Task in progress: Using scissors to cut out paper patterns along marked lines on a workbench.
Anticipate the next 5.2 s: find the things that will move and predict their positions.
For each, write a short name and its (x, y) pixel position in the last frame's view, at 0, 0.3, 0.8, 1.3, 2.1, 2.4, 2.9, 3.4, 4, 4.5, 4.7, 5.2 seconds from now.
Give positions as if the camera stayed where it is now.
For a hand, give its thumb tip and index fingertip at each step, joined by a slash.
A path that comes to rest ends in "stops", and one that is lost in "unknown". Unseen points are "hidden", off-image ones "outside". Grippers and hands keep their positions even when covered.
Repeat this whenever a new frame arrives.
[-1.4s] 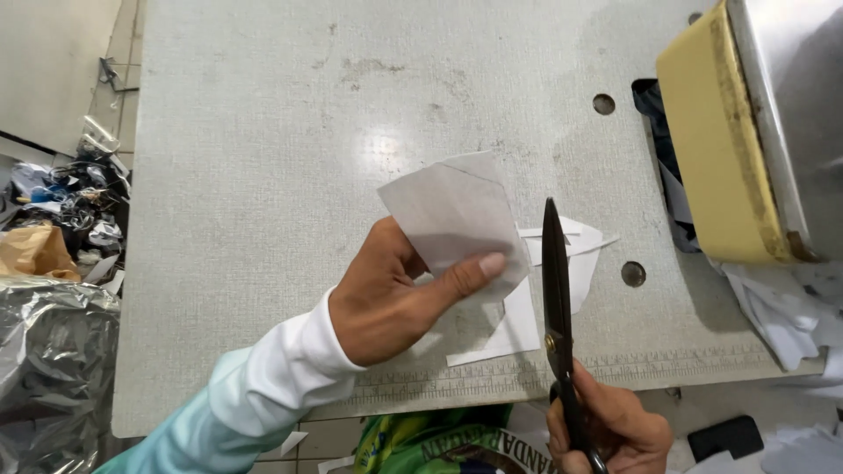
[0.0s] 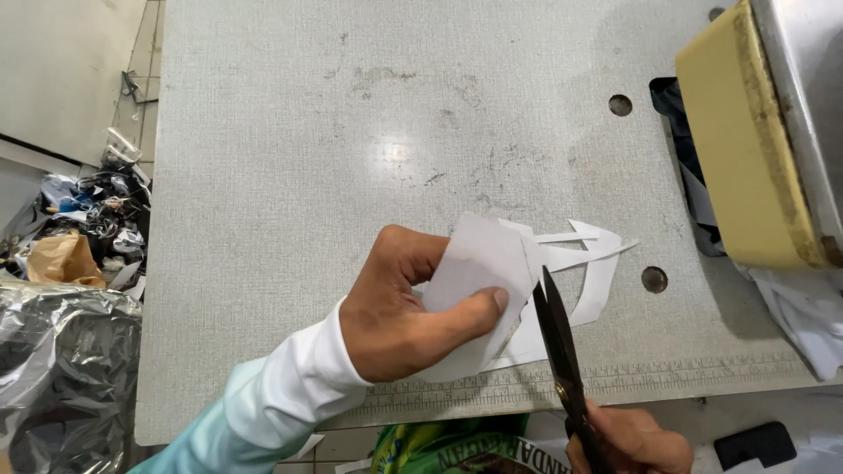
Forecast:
white paper pattern piece: (479, 287) (477, 294) (483, 298) (484, 296) (487, 298) (485, 296) (486, 295) (484, 295) (484, 298) (486, 303) stops
left hand: (500, 290)/(449, 321) (501, 299)/(458, 328) (503, 305)/(455, 333) (506, 301)/(447, 333) (518, 298)/(463, 335) (515, 294)/(455, 333) (515, 292)/(450, 332) (515, 297)/(453, 331) (518, 306)/(467, 335) (520, 318)/(457, 336) (522, 323)/(450, 339) (525, 303)/(487, 330)
right hand: (594, 461)/(596, 392) (611, 466)/(584, 397) (600, 460)/(581, 395) (593, 462)/(585, 393) (610, 459)/(587, 398) (592, 463)/(585, 392) (597, 448)/(581, 394) (596, 439)/(573, 429) (600, 449)/(583, 449) (604, 457)/(581, 402) (607, 462)/(585, 400) (572, 473)/(601, 383)

